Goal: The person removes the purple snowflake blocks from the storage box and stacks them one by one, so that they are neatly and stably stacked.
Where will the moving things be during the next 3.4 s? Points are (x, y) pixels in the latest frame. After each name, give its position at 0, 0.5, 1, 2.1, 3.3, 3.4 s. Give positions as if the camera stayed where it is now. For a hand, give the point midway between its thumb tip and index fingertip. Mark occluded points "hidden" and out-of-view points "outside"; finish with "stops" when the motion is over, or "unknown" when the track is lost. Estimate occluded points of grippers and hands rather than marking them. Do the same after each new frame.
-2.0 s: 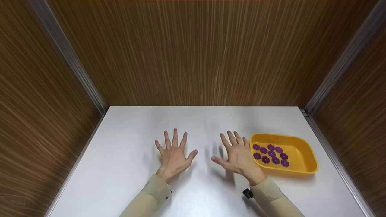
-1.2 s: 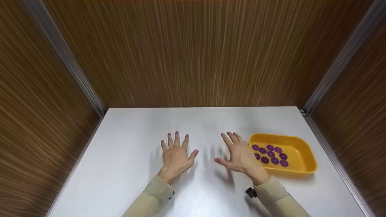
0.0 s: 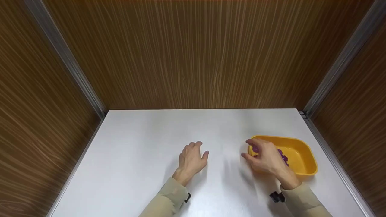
left hand: (208, 146) (215, 146) (228, 145) (250, 142) (256, 145) (255, 145)
right hand: (247, 147) (264, 148) (286, 149) (311, 152) (315, 152) (315, 152)

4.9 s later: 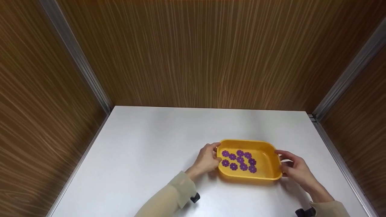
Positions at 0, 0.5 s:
yellow plastic storage box: (249, 160) (234, 161)
left hand: (224, 150) (211, 151)
right hand: (279, 158) (265, 158)

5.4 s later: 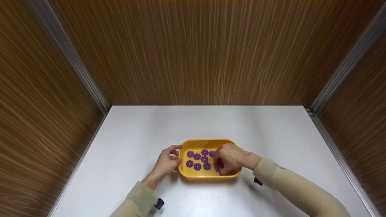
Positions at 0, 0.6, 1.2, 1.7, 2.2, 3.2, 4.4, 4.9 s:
purple snowflake block: (218, 168) (225, 159) (245, 152) (259, 155) (262, 161) (262, 161) hidden hidden
right hand: (220, 167) (227, 158) (246, 151) (261, 154) (264, 160) (262, 160) (237, 153) (226, 156)

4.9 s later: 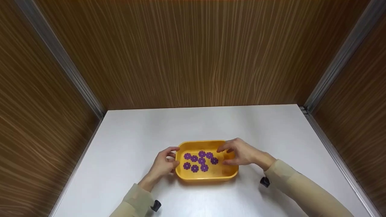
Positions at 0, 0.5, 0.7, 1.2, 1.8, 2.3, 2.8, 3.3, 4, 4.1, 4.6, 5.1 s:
purple snowflake block: (214, 161) (214, 161) (214, 161) (213, 164) (214, 166) (214, 166) (213, 165) (220, 156) (245, 154) (248, 155) (259, 159) (259, 160)
right hand: (223, 157) (217, 161) (216, 162) (215, 164) (216, 166) (215, 167) (215, 165) (223, 156) (248, 154) (251, 155) (262, 159) (263, 161)

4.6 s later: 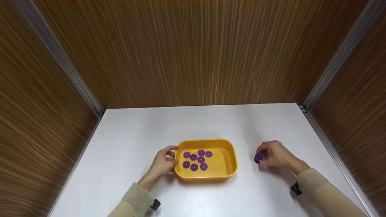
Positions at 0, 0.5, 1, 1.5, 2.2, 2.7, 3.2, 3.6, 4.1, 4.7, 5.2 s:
right hand: (261, 157) (262, 159) (261, 160) (261, 160) (250, 152) (236, 151) (221, 150) (214, 150) (212, 153) (212, 156) (213, 159)

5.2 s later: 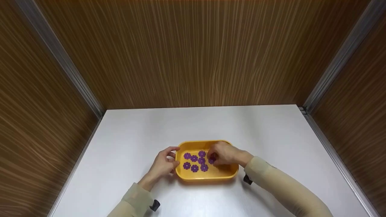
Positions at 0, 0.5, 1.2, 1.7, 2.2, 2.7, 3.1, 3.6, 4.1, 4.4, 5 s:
purple snowflake block: (212, 160) (213, 162) (213, 163) (215, 158) (223, 154) (233, 152) (243, 152) (256, 156) (258, 159) stops
right hand: (213, 160) (213, 162) (215, 164) (215, 157) (224, 154) (234, 153) (245, 151) (257, 155) (261, 160) stops

